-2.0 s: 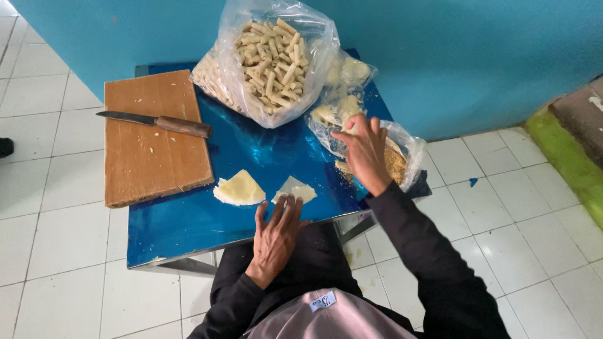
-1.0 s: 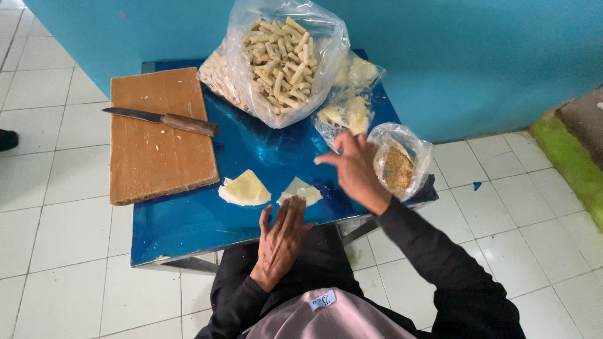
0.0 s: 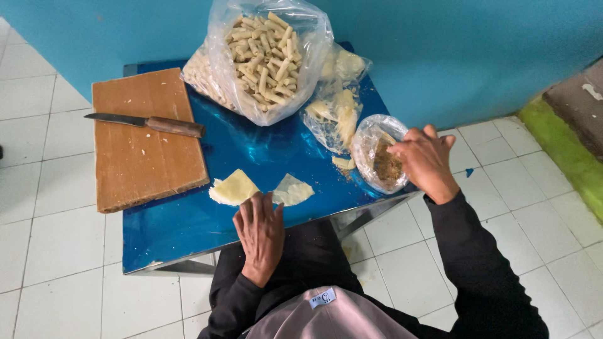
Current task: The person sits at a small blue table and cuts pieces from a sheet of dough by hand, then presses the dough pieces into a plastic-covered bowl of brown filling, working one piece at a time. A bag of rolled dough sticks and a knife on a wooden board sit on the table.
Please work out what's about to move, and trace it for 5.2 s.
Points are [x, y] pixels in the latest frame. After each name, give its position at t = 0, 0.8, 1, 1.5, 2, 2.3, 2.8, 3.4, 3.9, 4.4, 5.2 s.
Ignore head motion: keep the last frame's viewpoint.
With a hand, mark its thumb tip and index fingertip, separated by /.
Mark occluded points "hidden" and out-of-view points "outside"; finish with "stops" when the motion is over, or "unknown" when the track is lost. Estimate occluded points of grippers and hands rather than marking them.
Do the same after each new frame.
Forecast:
thin dough wrapper: [293, 191] [293, 191] [293, 191] [294, 191] [295, 188] [297, 186] [293, 187] [293, 187] [291, 183] [292, 183] [289, 179]
left hand: [280, 208]/[268, 193] [277, 195]/[277, 195] [279, 194]/[277, 191] [292, 209]/[285, 190] [288, 201]/[287, 187] [286, 198]/[287, 185] [287, 201]/[289, 193] [285, 188]/[288, 186] [292, 191]/[288, 191] [287, 188]/[285, 184] [277, 186]/[281, 176]
right hand: [401, 155]/[389, 153] [382, 154]/[384, 159] [316, 178]/[316, 177] [312, 193]/[293, 193] [325, 204]/[313, 196] [327, 208]/[310, 202] [307, 201]/[302, 187] [299, 188]/[296, 186] [296, 197]/[297, 190] [296, 191]/[297, 186] [311, 187]/[294, 176]

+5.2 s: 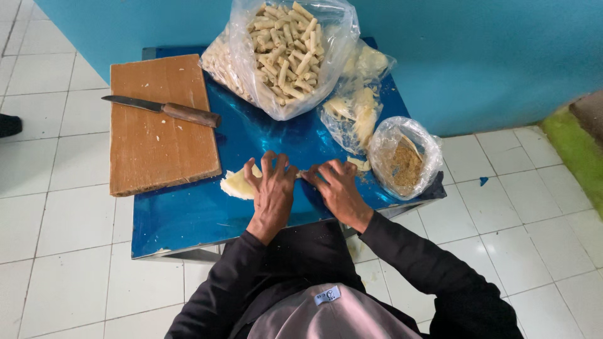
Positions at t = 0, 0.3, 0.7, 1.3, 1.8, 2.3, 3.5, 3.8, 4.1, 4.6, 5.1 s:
thin dough wrapper: [300, 174] [299, 169] [294, 103] hidden hidden hidden hidden hidden hidden hidden hidden
thin dough wrapper: hidden hidden hidden [245, 173] [245, 174] [247, 175] [304, 190] stops
left hand: [287, 181]/[292, 171] [259, 174]/[254, 162] [229, 186]/[222, 174] [229, 174]/[227, 174] [241, 179]/[230, 169] [244, 182]/[227, 166] [304, 215]/[304, 196] [306, 217]/[305, 197] [305, 216]/[304, 195] [304, 216]/[301, 199] [291, 201]/[279, 186]
right hand: [320, 184]/[304, 172] [308, 173]/[299, 163] [301, 116]/[297, 105] [251, 177]/[249, 173] [252, 174]/[250, 171] [250, 163]/[250, 168] [352, 122]/[351, 126] [365, 129]/[366, 133] [366, 129]/[349, 137] [332, 183]/[306, 169] [375, 162]/[353, 158]

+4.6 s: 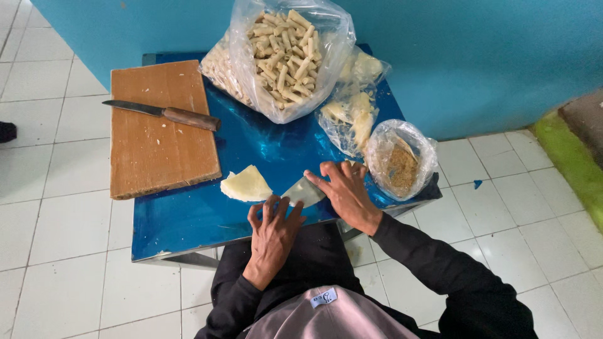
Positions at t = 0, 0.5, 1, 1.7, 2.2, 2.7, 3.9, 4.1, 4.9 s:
left hand: [302, 219]/[300, 202] [290, 205]/[277, 189] [285, 200]/[281, 190] [280, 190]/[282, 181] [300, 208]/[293, 185] [296, 201]/[296, 192] [297, 201]/[297, 197] [287, 193]/[294, 186] [297, 194]/[298, 191]
right hand: [330, 186]/[304, 173] [372, 166]/[351, 161] [396, 179]/[400, 181] [314, 187]/[317, 184] [325, 198]/[301, 195] [339, 203]/[324, 202] [311, 189]/[311, 189] [307, 187]/[307, 186] [303, 193]/[304, 190]

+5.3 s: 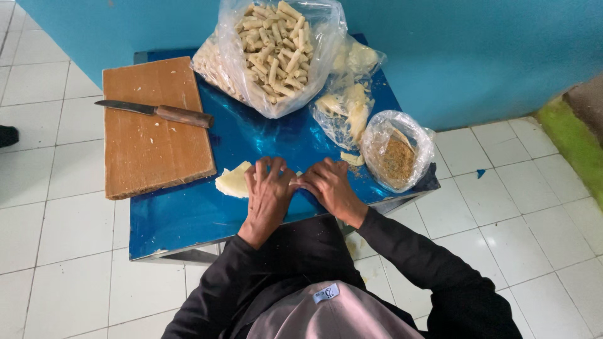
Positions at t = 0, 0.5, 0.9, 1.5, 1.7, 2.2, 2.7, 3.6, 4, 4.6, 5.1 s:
thin dough wrapper: [298, 178] [297, 178] [295, 172] [295, 61] hidden hidden hidden hidden hidden hidden hidden
thin dough wrapper: hidden hidden hidden hidden [238, 180] [239, 175] [240, 175] [270, 156] [294, 188] stops
left hand: [296, 183]/[293, 174] [292, 185]/[291, 173] [282, 177]/[288, 162] [228, 190]/[221, 176] [224, 186]/[223, 175] [243, 179]/[223, 169] [241, 176]/[222, 169] [236, 184]/[224, 164] [254, 186]/[247, 171] [299, 208]/[297, 193] [296, 209]/[297, 194]
right hand: [300, 186]/[300, 181] [306, 181]/[303, 174] [308, 181]/[300, 169] [297, 110]/[290, 88] [238, 188]/[237, 174] [248, 175]/[248, 173] [250, 174]/[249, 172] [284, 143]/[282, 145] [303, 201]/[295, 196] [354, 159]/[356, 154] [351, 160]/[352, 161]

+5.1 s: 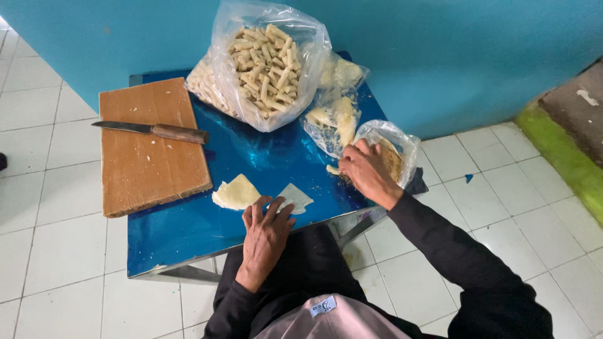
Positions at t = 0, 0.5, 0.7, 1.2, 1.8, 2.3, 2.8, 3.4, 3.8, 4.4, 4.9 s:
small dough scrap: [334, 170] [310, 150] stops
left hand: [292, 221]/[292, 205] [288, 224]/[288, 209] [289, 225]/[288, 209] [289, 224]/[289, 209] [289, 222]/[289, 206] [279, 212]/[269, 195] [278, 214]/[271, 201] [280, 210]/[279, 204] [278, 205]/[275, 193] [287, 216]/[285, 197] [286, 216]/[284, 196]
right hand: [343, 170]/[344, 171] [318, 152]/[309, 139] [311, 218]/[306, 191] [310, 197]/[315, 165] [355, 176]/[343, 163] [367, 188]/[349, 170] [366, 186]/[352, 171] [346, 194]/[338, 187] [291, 205]/[289, 201] [328, 218]/[295, 215] [354, 146]/[335, 140]

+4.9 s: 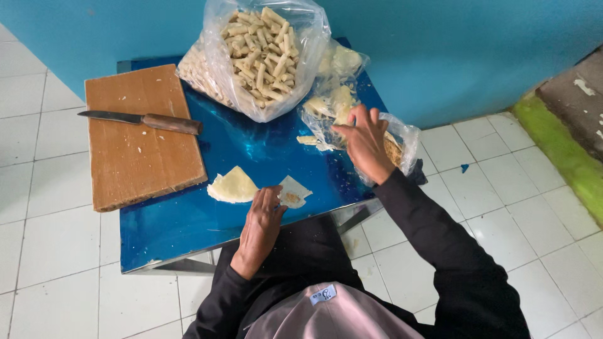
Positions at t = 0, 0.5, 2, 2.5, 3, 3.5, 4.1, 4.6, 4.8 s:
left hand: [283, 208]/[281, 187] [285, 210]/[281, 187] [283, 210]/[277, 188] [282, 206]/[279, 189] [292, 210]/[287, 190] stops
right hand: [352, 136]/[332, 130] [347, 129]/[333, 135] [382, 167]/[379, 160] [317, 186]/[316, 185] [328, 199]/[300, 193] [323, 208]/[309, 196] [303, 194]/[301, 190] [297, 198]/[295, 194] [295, 199]/[295, 193]

